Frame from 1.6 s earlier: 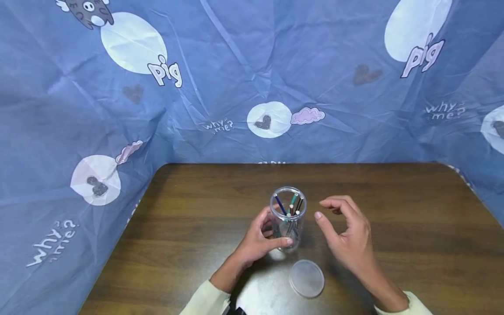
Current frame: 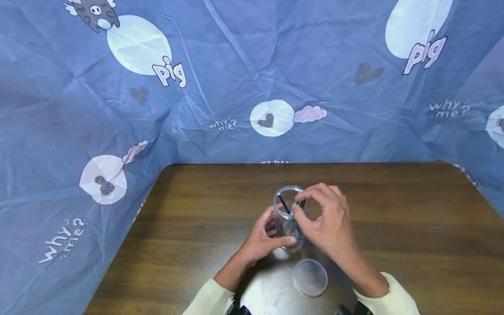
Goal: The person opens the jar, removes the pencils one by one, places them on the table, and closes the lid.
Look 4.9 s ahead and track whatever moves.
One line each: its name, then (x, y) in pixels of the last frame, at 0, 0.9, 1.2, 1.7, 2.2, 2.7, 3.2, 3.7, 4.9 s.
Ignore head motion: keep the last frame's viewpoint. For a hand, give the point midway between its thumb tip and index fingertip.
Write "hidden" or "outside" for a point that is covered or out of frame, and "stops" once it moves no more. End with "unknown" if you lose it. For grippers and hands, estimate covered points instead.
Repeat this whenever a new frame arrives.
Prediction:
right hand: (291, 201) (288, 200) (286, 200) (288, 201) (286, 200) (284, 200) (284, 198) (286, 197) (287, 188)

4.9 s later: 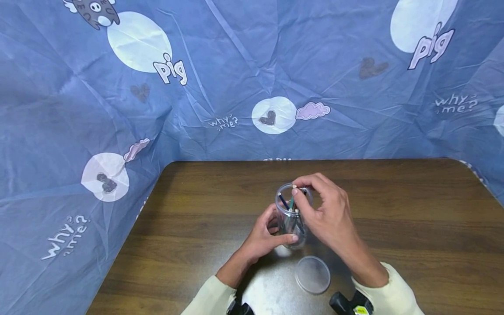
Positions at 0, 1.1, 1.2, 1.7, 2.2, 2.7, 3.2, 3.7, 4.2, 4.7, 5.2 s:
red pencil: (295, 206) (297, 203) (297, 204) (298, 203) (299, 202) (305, 199) (311, 194) (319, 191) (323, 186) (335, 181) (344, 180)
right hand: (290, 186) (294, 180) (293, 180) (296, 179) (301, 177) (317, 170) (327, 167) (342, 163) (350, 157) (369, 152) (380, 150)

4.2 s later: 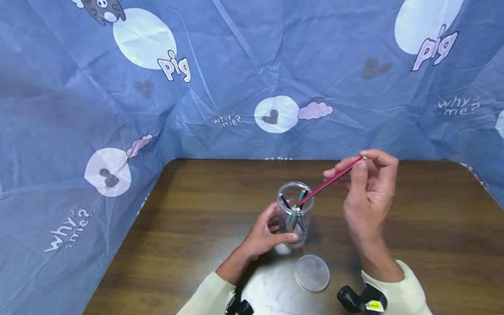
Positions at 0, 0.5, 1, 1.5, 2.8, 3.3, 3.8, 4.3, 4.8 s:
red pencil: (325, 185) (337, 180) (346, 179) (350, 181) (343, 202) (351, 209) (361, 217) (365, 223) (366, 227)
right hand: (353, 156) (371, 151) (382, 150) (387, 149) (359, 158) (362, 165) (367, 173) (369, 179) (368, 183)

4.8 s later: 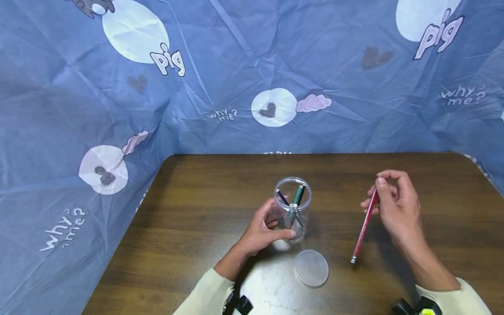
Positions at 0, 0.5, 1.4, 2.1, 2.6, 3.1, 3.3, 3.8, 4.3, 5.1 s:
red pencil: (366, 221) (366, 227) (365, 229) (365, 232) (365, 234) (364, 236) (364, 237) (363, 241) (363, 243) (367, 250)
right hand: (368, 177) (364, 183) (361, 186) (359, 188) (358, 190) (358, 192) (357, 194) (355, 196) (352, 200) (352, 206)

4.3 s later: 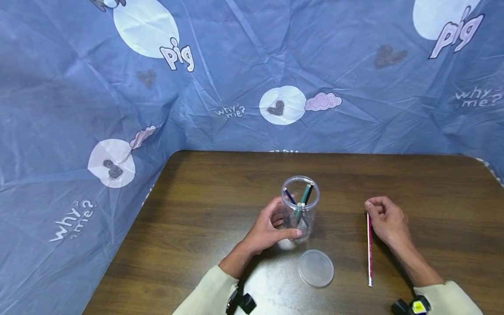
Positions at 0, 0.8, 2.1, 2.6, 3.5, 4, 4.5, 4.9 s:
red pencil: (370, 245) (374, 252) (376, 253) stops
right hand: (359, 200) (359, 207) (357, 207) (360, 205) (363, 200) (358, 194) (352, 191) (348, 190)

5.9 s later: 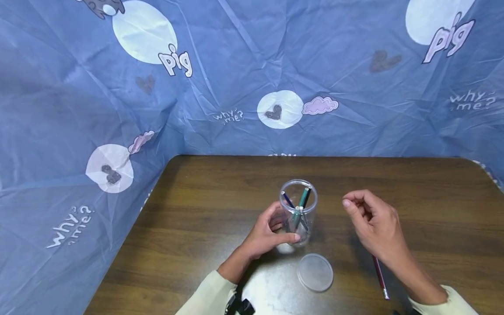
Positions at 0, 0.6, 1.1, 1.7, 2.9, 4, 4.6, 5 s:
right hand: (339, 199) (332, 200) (329, 203) (318, 208) (313, 208) (304, 207) (298, 207) (295, 207)

